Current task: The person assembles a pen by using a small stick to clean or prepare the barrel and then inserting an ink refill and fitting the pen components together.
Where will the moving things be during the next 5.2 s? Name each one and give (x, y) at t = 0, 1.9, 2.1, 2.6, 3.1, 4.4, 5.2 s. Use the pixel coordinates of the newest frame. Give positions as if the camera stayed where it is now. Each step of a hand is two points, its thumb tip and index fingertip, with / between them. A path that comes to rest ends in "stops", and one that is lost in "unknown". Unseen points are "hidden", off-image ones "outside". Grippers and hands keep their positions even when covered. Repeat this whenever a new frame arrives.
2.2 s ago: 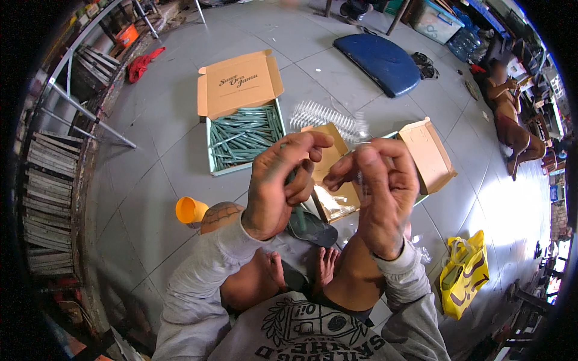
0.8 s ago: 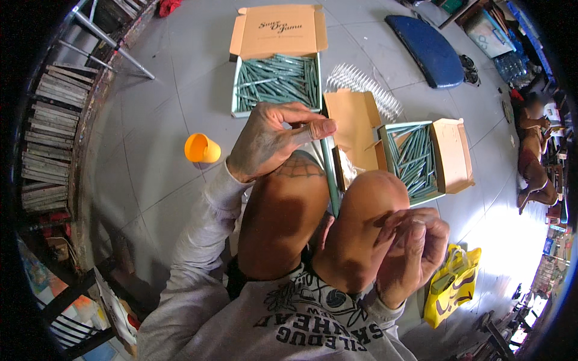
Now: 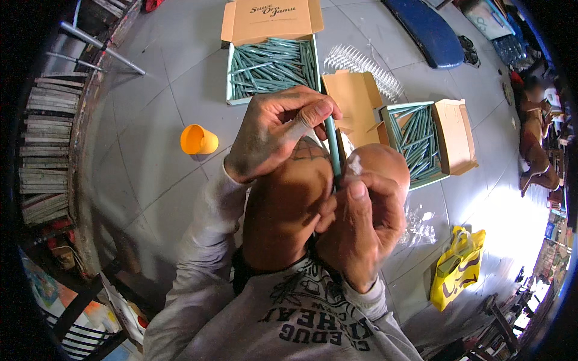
clear sticker strip with white lettering: (354, 168) (336, 166) (349, 153) (366, 210) (398, 189) (407, 126) (392, 188)
left hand: (331, 106)/(337, 118) (313, 125)/(334, 119) (316, 125)/(335, 122) (323, 126)/(332, 115) (339, 119)/(345, 101) (395, 125)/(393, 113) (347, 117)/(357, 97)
right hand: (362, 185)/(357, 179) (343, 160)/(337, 162) (355, 176)/(362, 165) (375, 205)/(383, 213) (413, 186)/(421, 183) (408, 143)/(424, 126) (396, 196)/(391, 188)

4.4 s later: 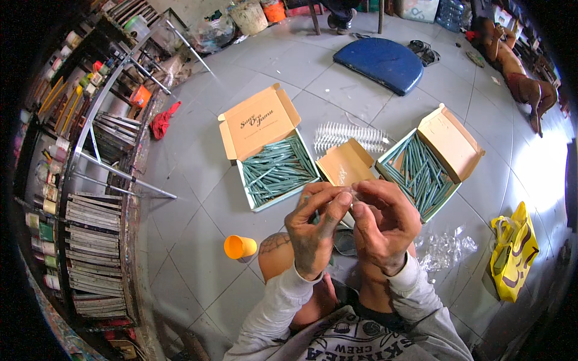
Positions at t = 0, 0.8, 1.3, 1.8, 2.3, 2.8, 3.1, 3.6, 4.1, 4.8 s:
teal pen: hidden hidden (318, 238) (321, 237) (317, 228) stops
clear sticker strip with white lettering: (352, 195) (365, 240) (348, 259) (336, 254) (323, 243) stops
left hand: (345, 199)/(343, 189) (309, 211)/(316, 190) (305, 214)/(312, 204) (304, 211)/(321, 208) (300, 207)/(314, 211) (296, 215)/(316, 205) (299, 220)/(316, 206) stops
right hand: (355, 207)/(362, 189) (369, 245)/(366, 240) (350, 271)/(350, 266) (346, 260)/(344, 256) (336, 251)/(335, 248) (331, 243)/(329, 245) (329, 241)/(328, 242) stops

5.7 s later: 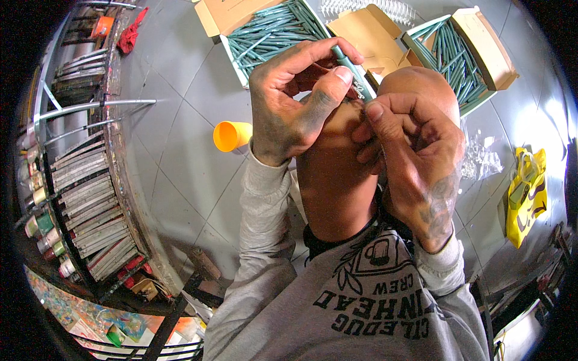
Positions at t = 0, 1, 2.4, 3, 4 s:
clear sticker strip with white lettering: (368, 107) (370, 114) (374, 118) stops
right hand: (377, 106)/(373, 111) (380, 103)/(385, 115) (382, 106)/(387, 114) (384, 108)/(390, 112) (375, 111)/(373, 115)

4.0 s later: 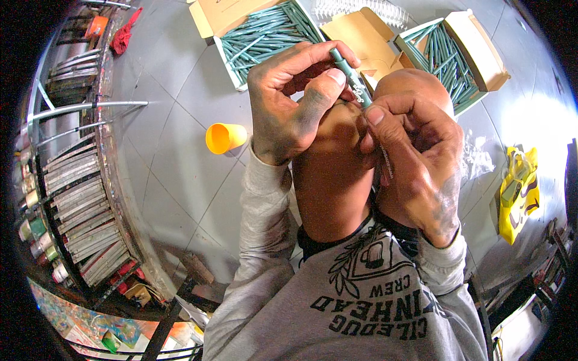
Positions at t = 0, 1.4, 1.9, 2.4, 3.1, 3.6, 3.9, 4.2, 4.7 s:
clear sticker strip with white lettering: (371, 119) (370, 117) (370, 116) (367, 114) (364, 110) (363, 109) (363, 109) (361, 107) (360, 103)
left hand: (336, 75)/(351, 57) (338, 72)/(349, 62) (337, 72)/(348, 60) (339, 70)/(347, 59) (338, 69)/(349, 57) (338, 69)/(349, 57) (338, 68)/(349, 57) (336, 73)/(346, 58) (348, 76)/(341, 65)
right hand: (371, 112)/(368, 115) (371, 113)/(372, 117) (372, 108)/(374, 115) (371, 106)/(375, 113) (367, 107)/(372, 103) (368, 113)/(373, 98) (367, 112)/(372, 93) (365, 116)/(370, 91) (358, 118)/(368, 120)

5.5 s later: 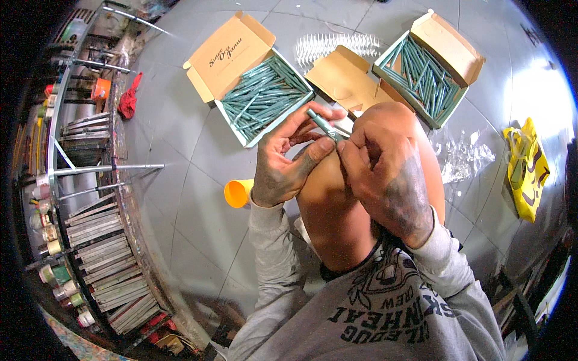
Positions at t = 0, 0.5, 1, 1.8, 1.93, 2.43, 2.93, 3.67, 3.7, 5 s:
teal pen: (335, 135) (335, 142) (333, 141) (335, 142) (334, 142) (329, 144) (324, 144) (328, 143) (328, 143) (281, 48)
clear sticker strip with white lettering: (337, 141) (336, 145) (335, 145) (339, 147) (339, 148) (337, 151) (333, 151) (334, 149) (335, 149) (288, 53)
left hand: (332, 141)/(327, 113) (337, 146)/(333, 130) (330, 137)/(328, 126) (335, 144)/(326, 119) (334, 143)/(325, 119) (326, 142)/(317, 123) (320, 143)/(311, 124) (337, 144)/(316, 126) (337, 144)/(316, 125) (283, 52)/(295, 54)
right hand: (348, 172)/(351, 158) (353, 165)/(358, 164) (350, 163)/(356, 162) (361, 167)/(361, 157) (363, 164)/(362, 159) (357, 161)/(361, 165) (363, 160)/(367, 169) (360, 166)/(367, 170) (361, 165)/(368, 170) (330, 87)/(331, 92)

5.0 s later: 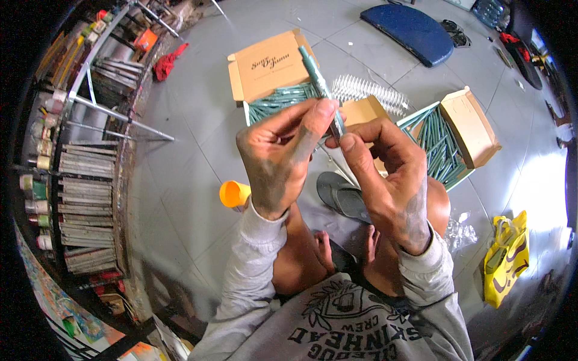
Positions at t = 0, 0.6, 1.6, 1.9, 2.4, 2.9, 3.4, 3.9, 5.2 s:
teal pen: (325, 96) (334, 92) (339, 94) (347, 92) (337, 92) (337, 91) (329, 84) (332, 86) (327, 85)
clear sticker strip with white lettering: (329, 102) (340, 106) (344, 111) (350, 104) (343, 102) (342, 99) (334, 91) (337, 94) (337, 103)
left hand: (326, 103)/(334, 104) (331, 97)/(336, 94) (337, 96)/(337, 92) (348, 102)/(349, 100) (345, 106)/(350, 106) (344, 103)/(349, 100) (339, 103)/(338, 92) (342, 109)/(336, 95) (332, 94)/(335, 88)
right hand: (350, 142)/(349, 145) (355, 141)/(352, 143) (359, 145)/(356, 151) (362, 146)/(359, 150) (361, 146)/(356, 148) (361, 149)/(359, 144) (361, 145)/(371, 142) (366, 138)/(373, 126) (352, 135)/(358, 142)

